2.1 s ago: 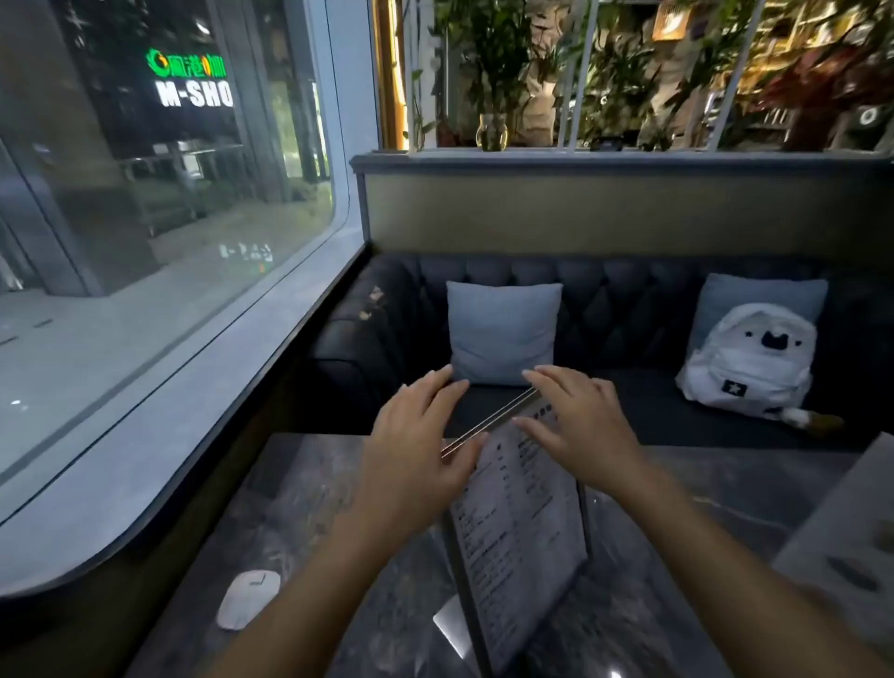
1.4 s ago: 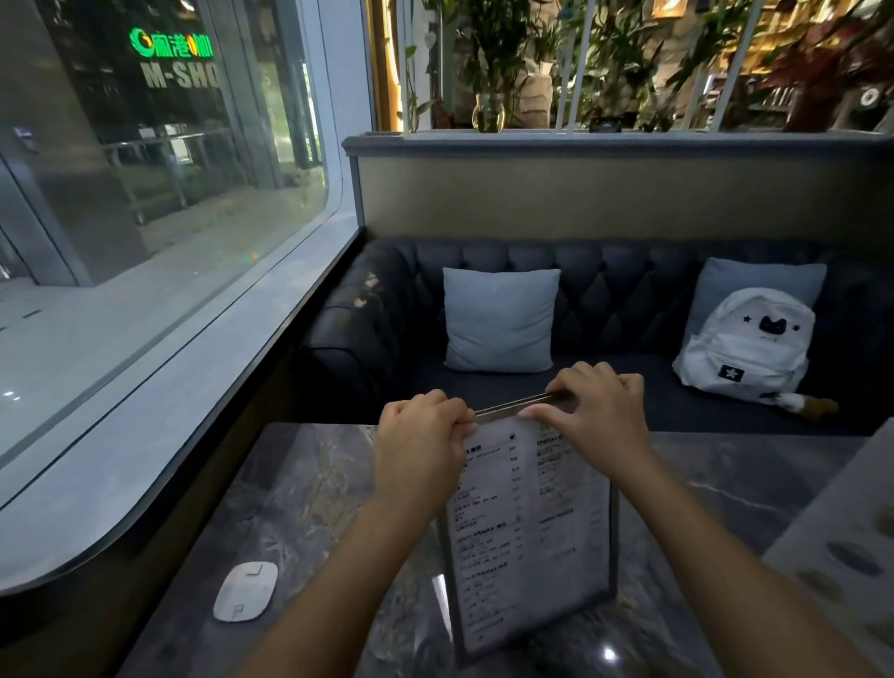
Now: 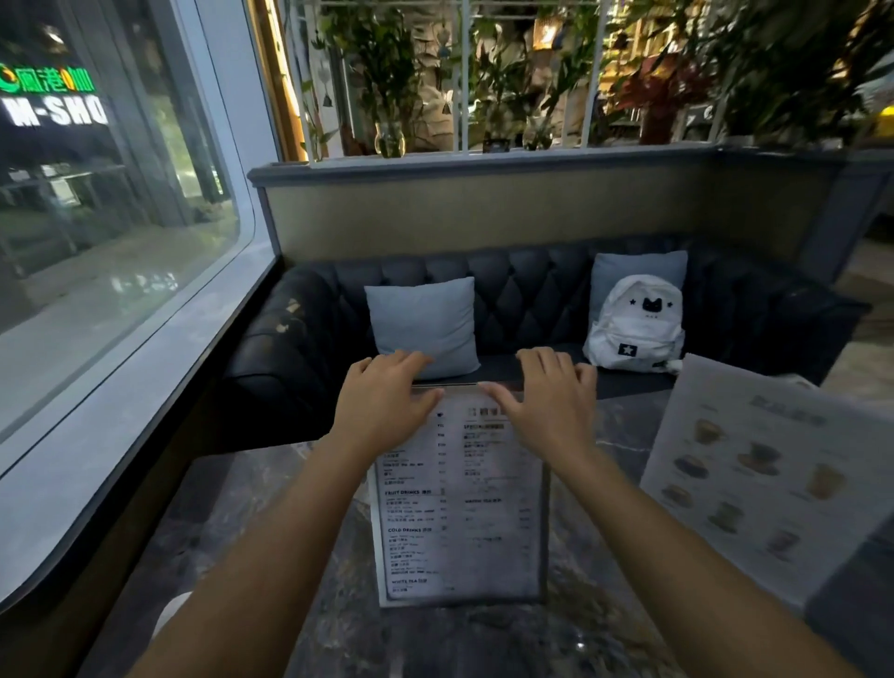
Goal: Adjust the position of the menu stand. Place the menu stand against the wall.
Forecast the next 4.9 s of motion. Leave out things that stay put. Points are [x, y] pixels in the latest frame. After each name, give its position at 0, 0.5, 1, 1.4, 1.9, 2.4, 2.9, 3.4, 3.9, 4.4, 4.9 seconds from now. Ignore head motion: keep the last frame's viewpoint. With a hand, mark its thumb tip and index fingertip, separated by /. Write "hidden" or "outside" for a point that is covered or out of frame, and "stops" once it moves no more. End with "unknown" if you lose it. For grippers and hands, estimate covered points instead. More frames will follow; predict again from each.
gray-framed text menu stand: [461, 503] [468, 482] stops
clear acrylic stand with drink pictures: [761, 475] [761, 475] [761, 475] [736, 487] [730, 474] [727, 475] [733, 471] [741, 471] stops
left hand: [442, 383]/[432, 353] [656, 366]/[641, 333] [752, 403]/[775, 349] [750, 401]/[770, 363] [732, 376]/[762, 373] [746, 382]/[771, 374] [746, 390]/[760, 370] [720, 377]/[712, 342] [514, 358]/[499, 331] [398, 407]/[357, 368] [394, 485]/[388, 473]
right hand: [484, 381]/[522, 361] [754, 370]/[798, 347] outside outside outside [860, 380]/[856, 364] [847, 371]/[840, 357] [805, 350]/[805, 325] [607, 366]/[605, 341] [535, 390]/[552, 360] [531, 462]/[528, 461]

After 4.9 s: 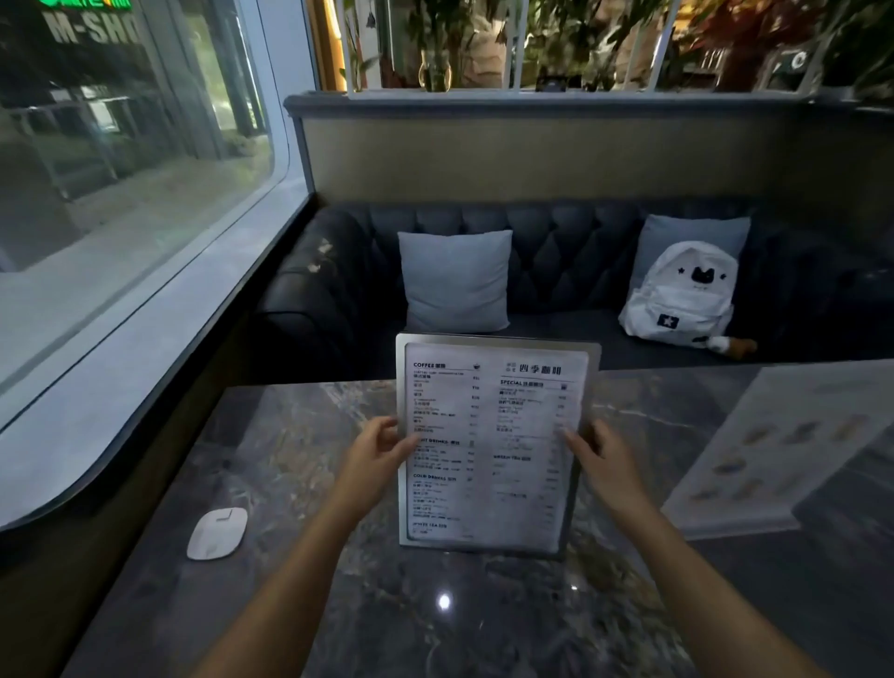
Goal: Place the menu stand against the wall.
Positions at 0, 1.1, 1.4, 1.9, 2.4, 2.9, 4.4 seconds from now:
gray-framed text menu stand: [492, 445] [414, 481] [288, 554] outside outside outside outside
left hand: [417, 436]/[411, 424] [323, 536]/[327, 534] [189, 660]/[194, 657] outside outside outside outside
right hand: [560, 426]/[557, 425] [507, 475]/[503, 471] [405, 511]/[397, 508] [224, 608]/[202, 609] [151, 675]/outside [146, 672]/[133, 657] outside

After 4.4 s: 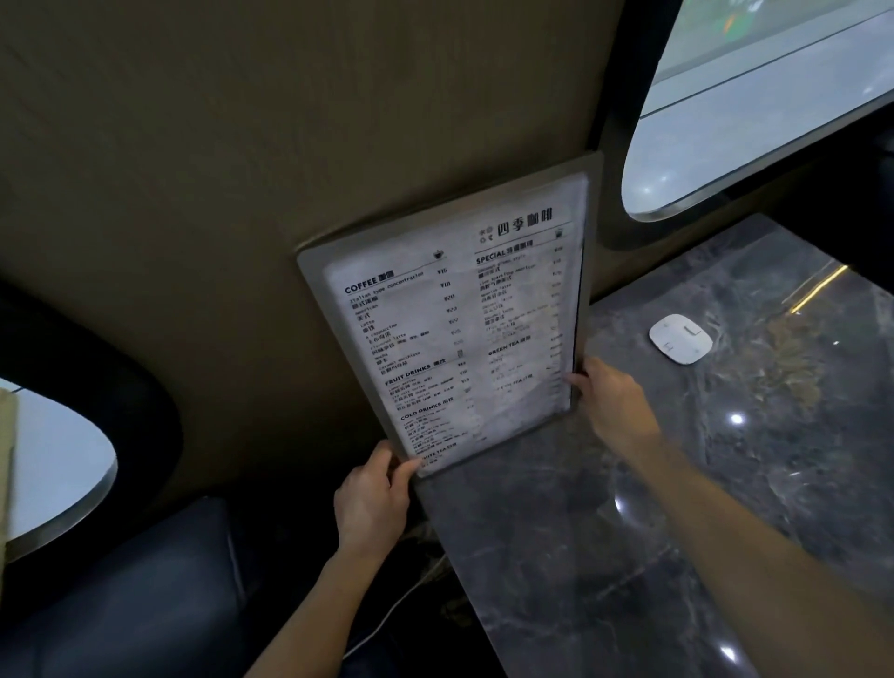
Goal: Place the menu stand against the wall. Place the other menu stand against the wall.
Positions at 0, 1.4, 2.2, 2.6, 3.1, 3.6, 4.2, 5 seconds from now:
gray-framed text menu stand: [468, 328] [431, 342] stops
clear acrylic stand with drink pictures: outside outside outside outside outside outside [773, 357] [682, 285]
left hand: [412, 451]/[400, 446] [812, 632]/[772, 536] outside outside outside outside [712, 373]/[718, 379] [623, 317]/[627, 324]
right hand: [567, 376]/[579, 385] outside unknown

